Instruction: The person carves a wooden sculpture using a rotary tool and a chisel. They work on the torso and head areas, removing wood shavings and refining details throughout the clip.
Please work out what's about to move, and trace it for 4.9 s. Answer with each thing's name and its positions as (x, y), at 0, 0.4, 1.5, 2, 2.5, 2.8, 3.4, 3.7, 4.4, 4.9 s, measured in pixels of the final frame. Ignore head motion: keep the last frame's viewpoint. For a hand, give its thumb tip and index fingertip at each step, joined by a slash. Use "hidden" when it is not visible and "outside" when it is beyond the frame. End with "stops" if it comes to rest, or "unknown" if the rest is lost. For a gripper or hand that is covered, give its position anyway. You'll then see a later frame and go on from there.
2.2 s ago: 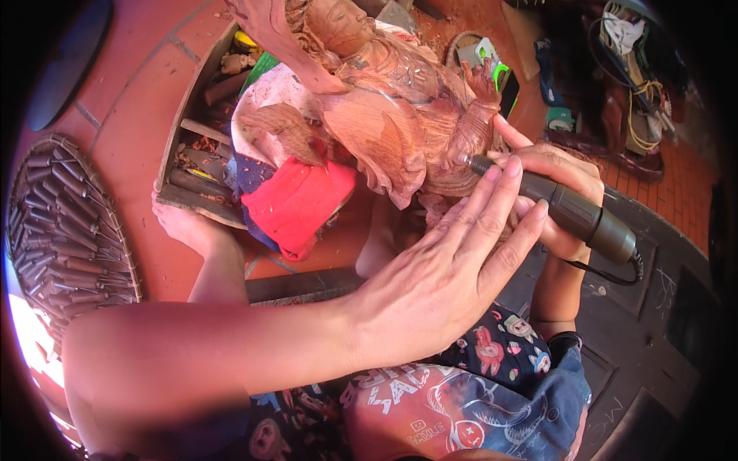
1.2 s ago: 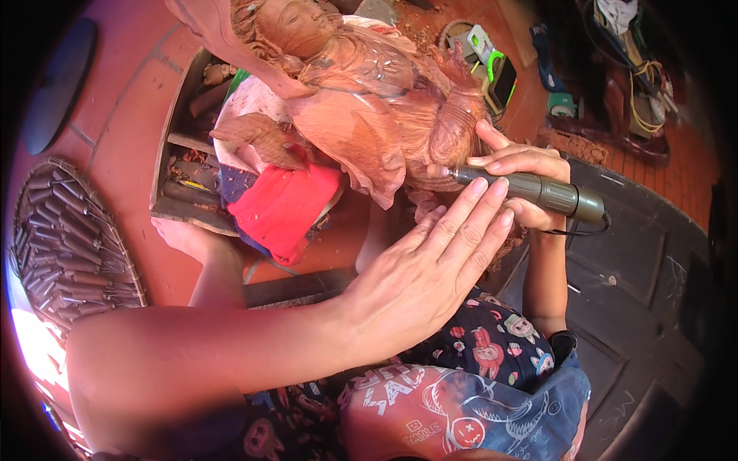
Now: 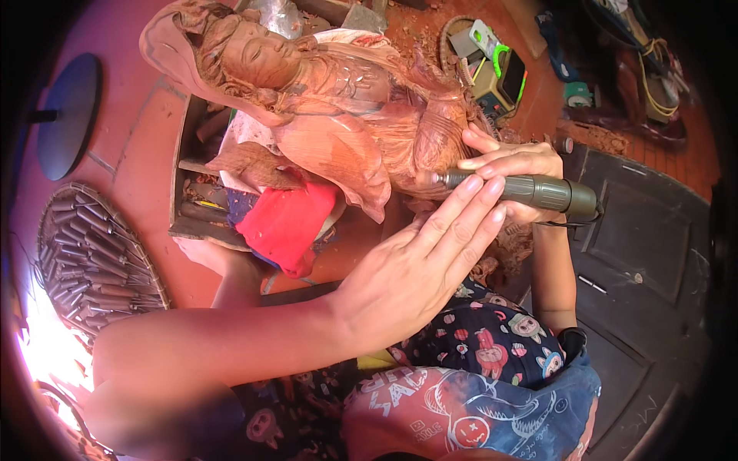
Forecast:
dark green rotary carving tool: (519, 189) (517, 198) (525, 200) (511, 231) (505, 233) (511, 238) (486, 256) (480, 257) (498, 243) (493, 244)
left hand: (449, 280)/(489, 207) (436, 286)/(481, 212) (446, 277)/(493, 200) (427, 295)/(476, 222) (420, 298)/(472, 220) (420, 300)/(475, 220) (409, 314)/(451, 223) (401, 312)/(443, 225) (414, 308)/(456, 218) (408, 306)/(445, 220)
right hand: (497, 221)/(477, 176) (486, 222)/(470, 175) (488, 205)/(478, 158) (476, 209)/(472, 172) (466, 208)/(465, 173) (472, 208)/(470, 176) (450, 223)/(451, 175) (446, 229)/(446, 177) (458, 207)/(457, 166) (455, 217)/(457, 168)

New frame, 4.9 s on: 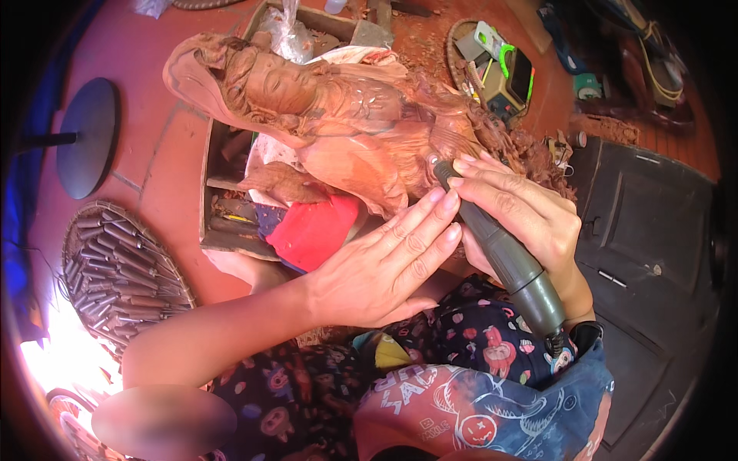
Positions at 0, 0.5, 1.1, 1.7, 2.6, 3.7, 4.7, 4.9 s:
dark green rotary carving tool: (502, 249) (510, 238) (508, 230) (507, 213) (521, 220) (524, 186) (517, 230) (499, 231)

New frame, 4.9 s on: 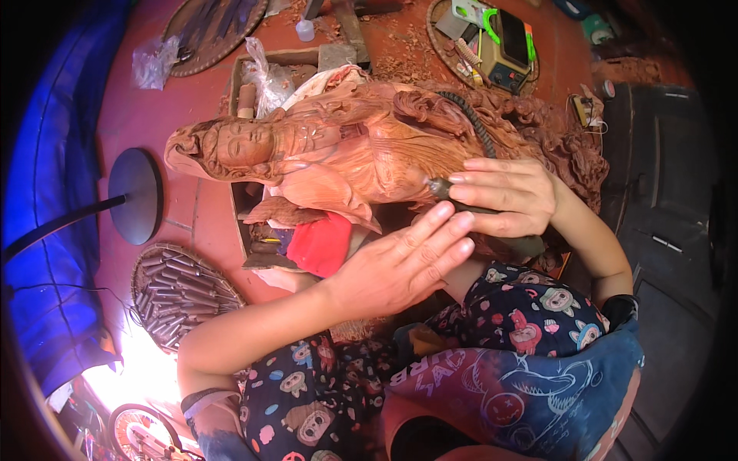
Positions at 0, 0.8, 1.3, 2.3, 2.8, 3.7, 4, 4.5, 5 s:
dark green rotary carving tool: (489, 214) (468, 203) (470, 207) (495, 219) (494, 160) (494, 149) (496, 152) (498, 153) (492, 144)
left hand: (437, 283)/(466, 240) (422, 274)/(438, 213) (425, 277)/(444, 217) (437, 293)/(458, 229) (455, 281)/(483, 202) (468, 283)/(487, 192) (467, 283)/(485, 189) (465, 286)/(469, 193) (465, 288)/(462, 192)
right hand: (481, 217)/(460, 210) (461, 203)/(440, 197) (465, 208)/(445, 203) (460, 224)/(443, 201) (470, 184)/(437, 150) (488, 172)/(451, 146) (488, 169)/(452, 143) (457, 176)/(429, 147) (440, 160)/(422, 134)

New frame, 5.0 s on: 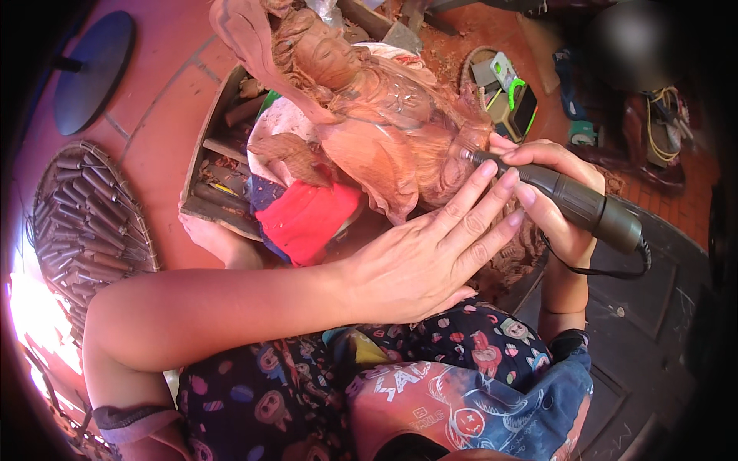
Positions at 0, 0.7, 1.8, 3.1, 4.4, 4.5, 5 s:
dark green rotary carving tool: (560, 195) (554, 197) (544, 237) (408, 270) (409, 274) (406, 275) (399, 264)
left hand: (460, 302)/(517, 218) (397, 332)/(426, 312) (391, 325)/(407, 312) (407, 240)/(410, 234) (405, 236)/(410, 236) (401, 237)/(405, 236) (395, 238)/(395, 228)
right hand: (516, 186)/(512, 158) (538, 206)/(516, 166) (536, 258)/(531, 223) (396, 247)/(404, 229) (397, 253)/(410, 228) (394, 252)/(402, 229) (389, 246)/(392, 229)

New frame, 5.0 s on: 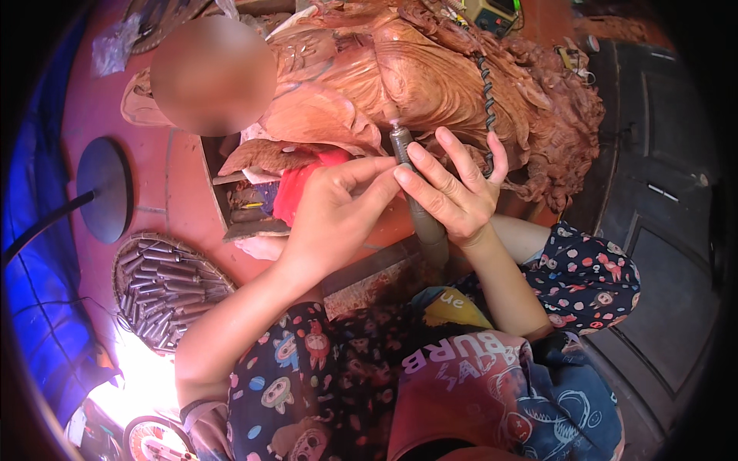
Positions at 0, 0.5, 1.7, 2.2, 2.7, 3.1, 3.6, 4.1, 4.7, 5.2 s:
dark green rotary carving tool: (420, 203) (393, 233) (412, 197) (410, 192) (414, 196) (420, 197) (419, 198) (581, 180) (527, 107) (514, 100)
left hand: (398, 179)/(404, 167) (377, 221)/(392, 194) (418, 208)/(436, 143) (409, 206)/(428, 146) (407, 207)/(421, 143) (411, 206)/(424, 137) (410, 210)/(421, 139) (420, 280)/(487, 257) (575, 199)/(567, 93) (563, 172)/(529, 71)
right hand: (404, 188)/(391, 172) (407, 245)/(404, 189) (387, 205)/(417, 161) (392, 201)/(418, 157) (397, 201)/(417, 158) (404, 210)/(422, 160) (405, 218)/(420, 164) (574, 211)/(565, 145) (513, 123)/(498, 86) (509, 110)/(501, 83)

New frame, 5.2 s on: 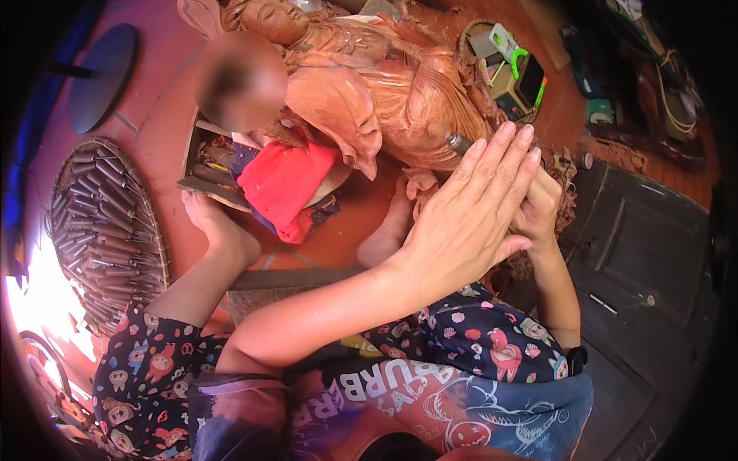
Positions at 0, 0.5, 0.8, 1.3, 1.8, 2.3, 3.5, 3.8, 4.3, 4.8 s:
dark green rotary carving tool: (504, 172) (494, 162) (490, 164) (477, 184) (475, 186) (477, 181) (491, 159) (511, 160) (556, 202) (478, 210)
left hand: (523, 249)/(531, 151) (515, 237)/(523, 142) (511, 241)/(524, 146) (500, 252)/(513, 158) (494, 257)/(502, 161) unknown
right hand: (494, 180)/(498, 154) (490, 170)/(494, 149) (490, 175)/(495, 150) (482, 187)/(486, 167) (474, 196)/(478, 170) (471, 191)/(477, 165) (486, 165)/(490, 146) (506, 171)/(505, 141) (557, 224)/(555, 168) (521, 351)/(529, 324)

